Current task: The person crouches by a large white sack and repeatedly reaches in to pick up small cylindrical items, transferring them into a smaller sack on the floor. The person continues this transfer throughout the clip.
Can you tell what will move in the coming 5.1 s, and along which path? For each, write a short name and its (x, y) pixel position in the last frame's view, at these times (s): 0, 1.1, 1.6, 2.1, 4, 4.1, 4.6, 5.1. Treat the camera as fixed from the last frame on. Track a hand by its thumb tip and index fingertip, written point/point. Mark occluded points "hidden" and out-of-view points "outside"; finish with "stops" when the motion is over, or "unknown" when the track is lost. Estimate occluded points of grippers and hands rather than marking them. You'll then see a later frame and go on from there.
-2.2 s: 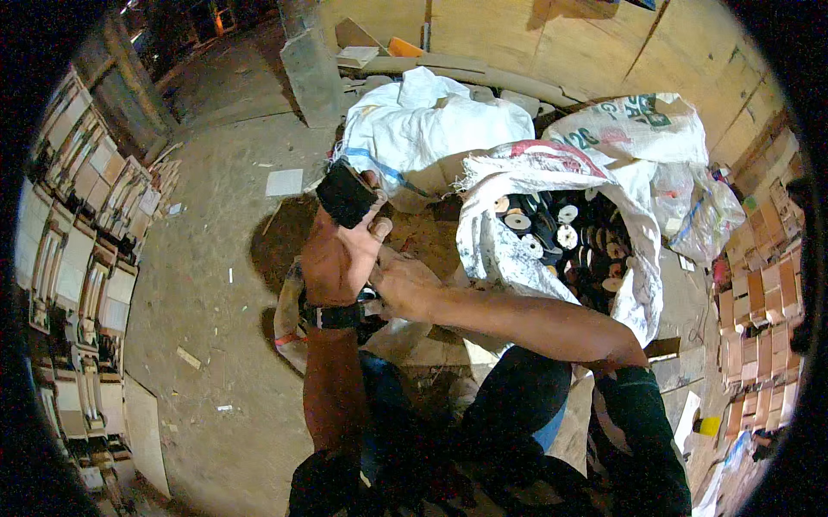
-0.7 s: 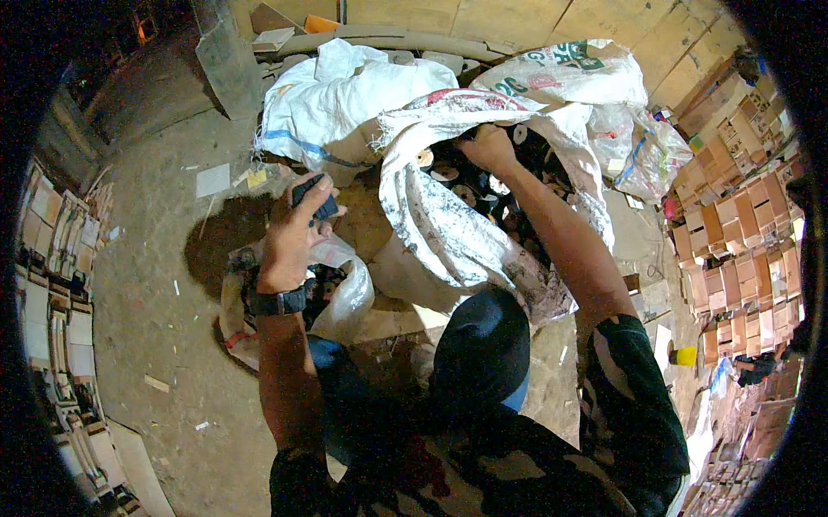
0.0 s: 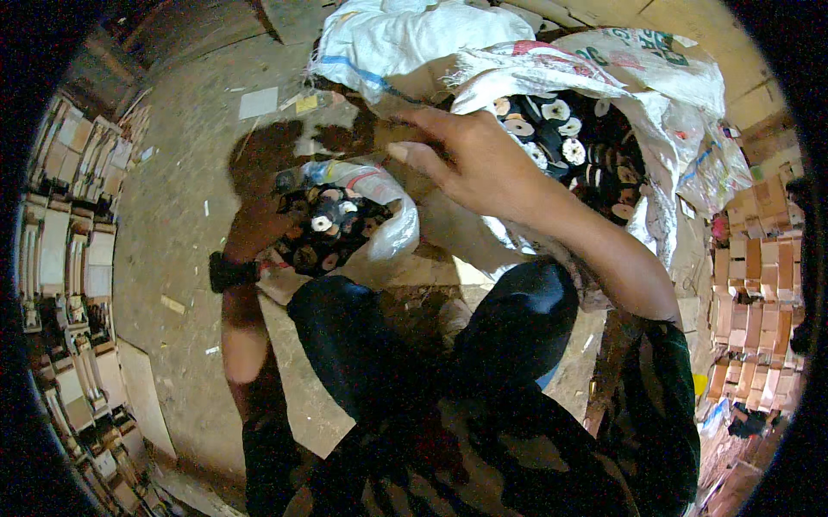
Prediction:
large white woven sack with red print: (569, 162) (582, 175) (575, 173) (576, 173) (566, 174) (569, 175) (566, 168) (580, 156)
handful of black-rimmed wooden discs: hidden hidden (552, 199) (515, 187) hidden hidden hidden hidden
handful of black-rimmed wooden discs: hidden hidden hidden hidden (552, 142) (550, 142) (531, 172) (472, 175)
left hand: (300, 206)/(276, 168) (509, 280)/(520, 264) (507, 265)/(521, 252) (512, 270)/(516, 259) (517, 268)/(530, 238) (519, 266)/(531, 237) (520, 264)/(530, 237) (525, 269)/(525, 260)
right hand: (396, 146)/(403, 130) (531, 240)/(536, 214) (539, 215)/(552, 185) (504, 188)/(505, 180) (539, 154)/(555, 123) (540, 152)/(556, 122) (525, 179)/(533, 160) (454, 200)/(472, 133)

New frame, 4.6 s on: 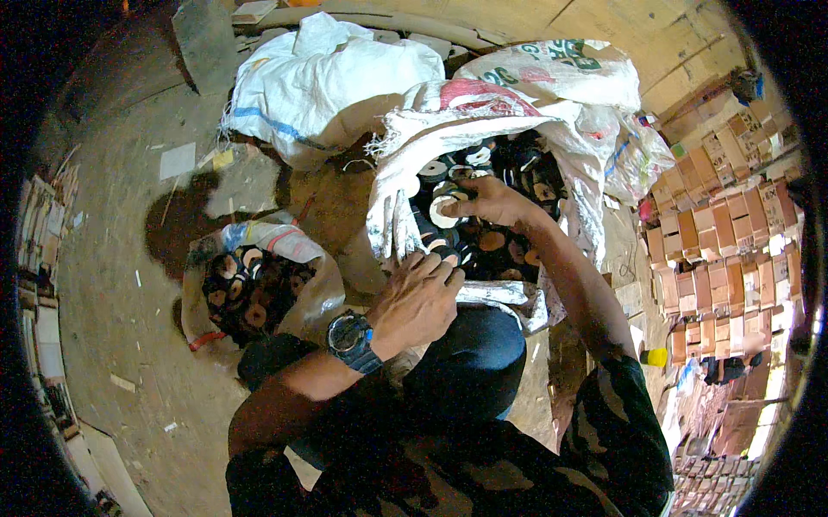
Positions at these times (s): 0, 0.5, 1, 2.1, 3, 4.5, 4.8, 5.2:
large white woven sack with red print: (484, 200) (499, 184) (482, 205) (474, 200) (469, 203) (460, 191) (462, 189) (469, 196)
handful of black-rimmed wooden discs: (449, 207) (389, 228) hidden hidden hidden hidden hidden hidden
handful of black-rimmed wooden discs: hidden hidden hidden (461, 145) (455, 161) hidden hidden hidden
left hand: (452, 300)/(457, 273) (457, 303)/(456, 294) (450, 295)/(457, 275) (377, 96)/(370, 85) (389, 111)/(393, 105) (381, 88)/(382, 80) (380, 90)/(382, 80) (390, 97)/(383, 86)
right hand: (444, 216)/(450, 194) (375, 257)/(385, 184) (448, 170)/(464, 162) (461, 146)/(458, 127) (446, 172)/(477, 133) (401, 133)/(392, 106) (407, 129)/(392, 94) (453, 190)/(439, 155)

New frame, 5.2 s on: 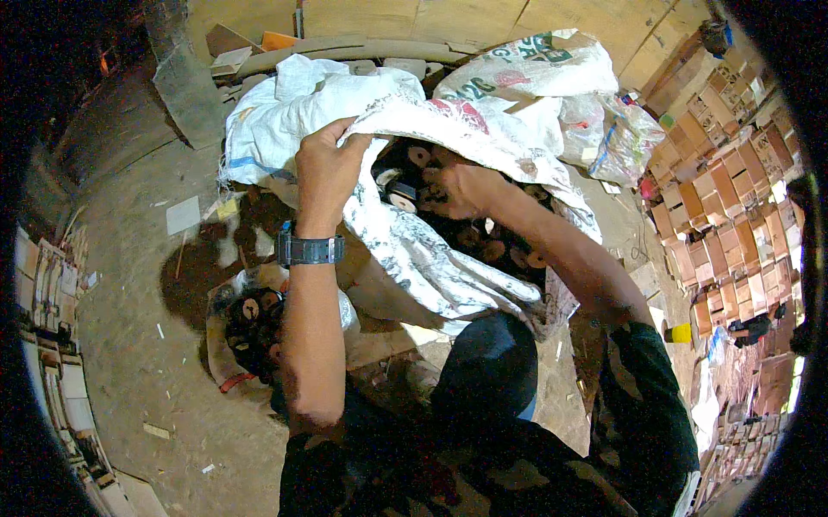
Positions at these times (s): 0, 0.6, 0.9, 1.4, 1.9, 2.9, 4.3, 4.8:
large white woven sack with red print: (459, 213) (471, 213) (467, 210) (465, 208) (463, 206) (478, 201) (460, 218) (454, 230)
handful of black-rimmed wooden discs: (431, 191) (425, 199) (416, 192) (421, 201) (445, 230) (251, 313) hidden hidden
left hand: (368, 133)/(361, 122) (359, 145)/(349, 137) (353, 147)/(348, 138) (350, 146)/(348, 139) (353, 146)/(351, 138) (417, 144)/(404, 137) (362, 136)/(357, 129) (356, 140)/(349, 130)
right hand: (446, 208)/(428, 177) (432, 203)/(423, 176) (423, 208)/(429, 174) (426, 218)/(439, 208) (445, 261)/(446, 225) (269, 326)/(249, 246) (393, 176)/(382, 153) (375, 168)/(363, 140)

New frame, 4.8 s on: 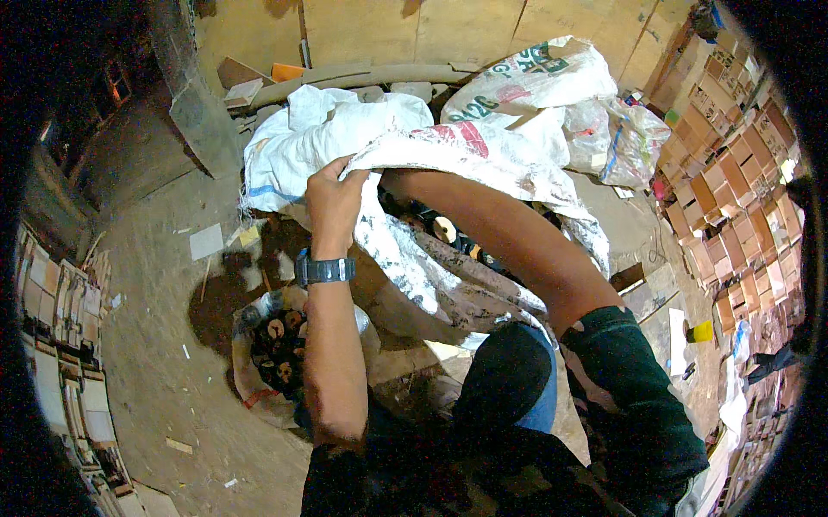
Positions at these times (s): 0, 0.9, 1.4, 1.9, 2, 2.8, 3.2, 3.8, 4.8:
large white woven sack with red print: (463, 246) (494, 231) (497, 200) (474, 235) (473, 232) (473, 233) (477, 236) (500, 205) (481, 229)
handful of black-rimmed wooden discs: (409, 198) (435, 228) hidden hidden hidden hidden hidden hidden hidden
handful of black-rimmed wooden discs: hidden hidden hidden hidden hidden (437, 206) (453, 217) hidden hidden
left hand: (365, 167)/(359, 157) (398, 169)/(397, 159) (412, 167)/(402, 159) (383, 160)/(379, 163) (381, 160)/(380, 160) (378, 164)/(377, 163) (380, 167)/(382, 166) (400, 159)/(399, 168) (395, 164)/(396, 161)
right hand: (388, 192)/(375, 165) (431, 264)/(424, 204) (313, 301)/(290, 260) (457, 219)/(441, 189) (446, 219)/(423, 188) (456, 225)/(436, 184) (468, 243)/(457, 193) (334, 275)/(309, 237) (447, 195)/(470, 193)

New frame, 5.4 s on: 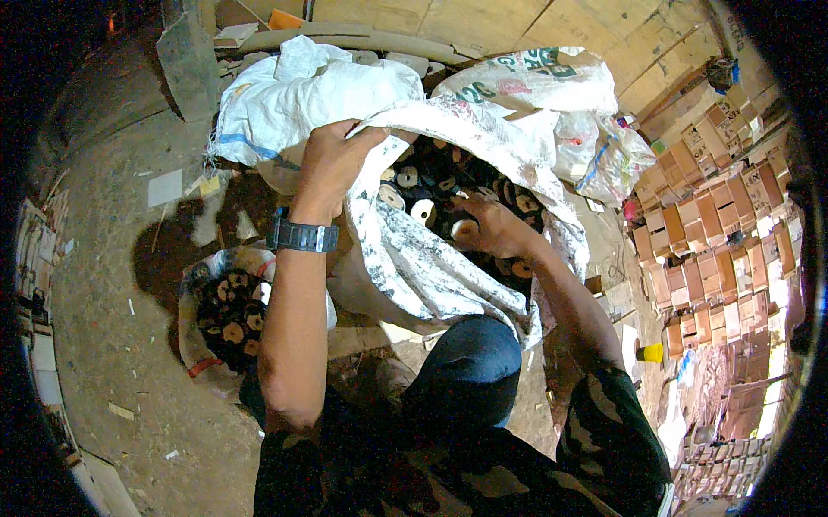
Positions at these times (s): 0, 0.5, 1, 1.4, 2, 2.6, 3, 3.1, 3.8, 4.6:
small translucent sack with coloured print: (237, 318) (237, 318) (237, 318) (237, 318) (254, 315) (260, 314) (240, 303) stops
handful of black-rimmed wooden discs: (461, 222) (436, 209) (442, 216) (390, 208) hidden hidden hidden hidden hidden hidden
left hand: (385, 132)/(383, 130) (385, 133)/(383, 131) (382, 134)/(380, 128) (308, 167)/(310, 148) (201, 347)/(186, 335) (201, 346)/(182, 330) (167, 317)/(157, 305) (173, 323)/(167, 311) (418, 274)/(437, 235) (430, 266)/(437, 260)
right hand: (458, 245)/(452, 203) (442, 232)/(429, 185) (445, 237)/(442, 191) (366, 267)/(376, 156) (275, 274)/(280, 261) (294, 255)/(292, 240) (287, 220)/(285, 202) (285, 239)/(286, 230) (471, 215)/(464, 169) (463, 172)/(460, 150)

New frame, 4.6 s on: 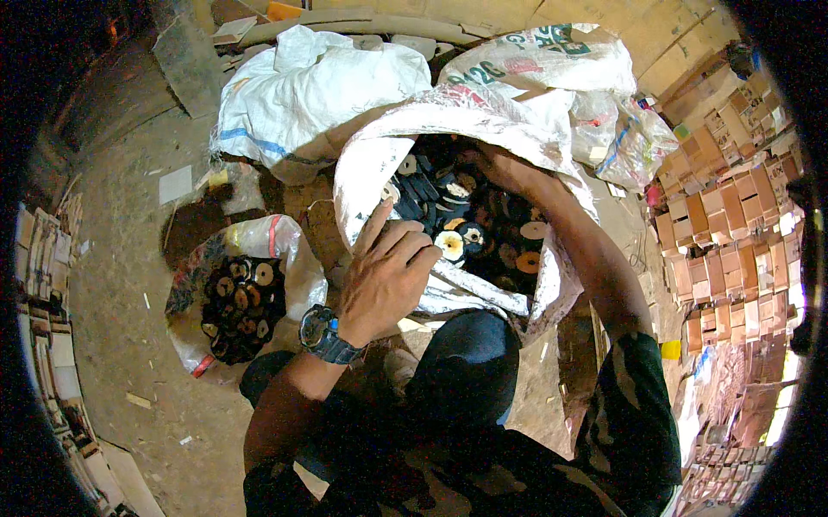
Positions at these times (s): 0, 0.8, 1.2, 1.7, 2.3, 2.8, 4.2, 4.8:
handful of black-rimmed wooden discs: hidden (474, 181) (417, 197) hidden hidden hidden hidden hidden
left hand: (426, 261)/(433, 255) (422, 270)/(432, 264) (429, 273)/(433, 257) (422, 266)/(426, 258) (417, 265)/(421, 261) (415, 267)/(420, 260) (424, 271)/(423, 265) (413, 273)/(409, 270)
right hand: (469, 157)/(465, 133) (459, 204)/(466, 182) (413, 240)/(426, 161) (399, 197)/(401, 179) (420, 214)/(416, 171) (423, 209)/(418, 174) (406, 205)/(403, 175) (396, 234)/(394, 183)

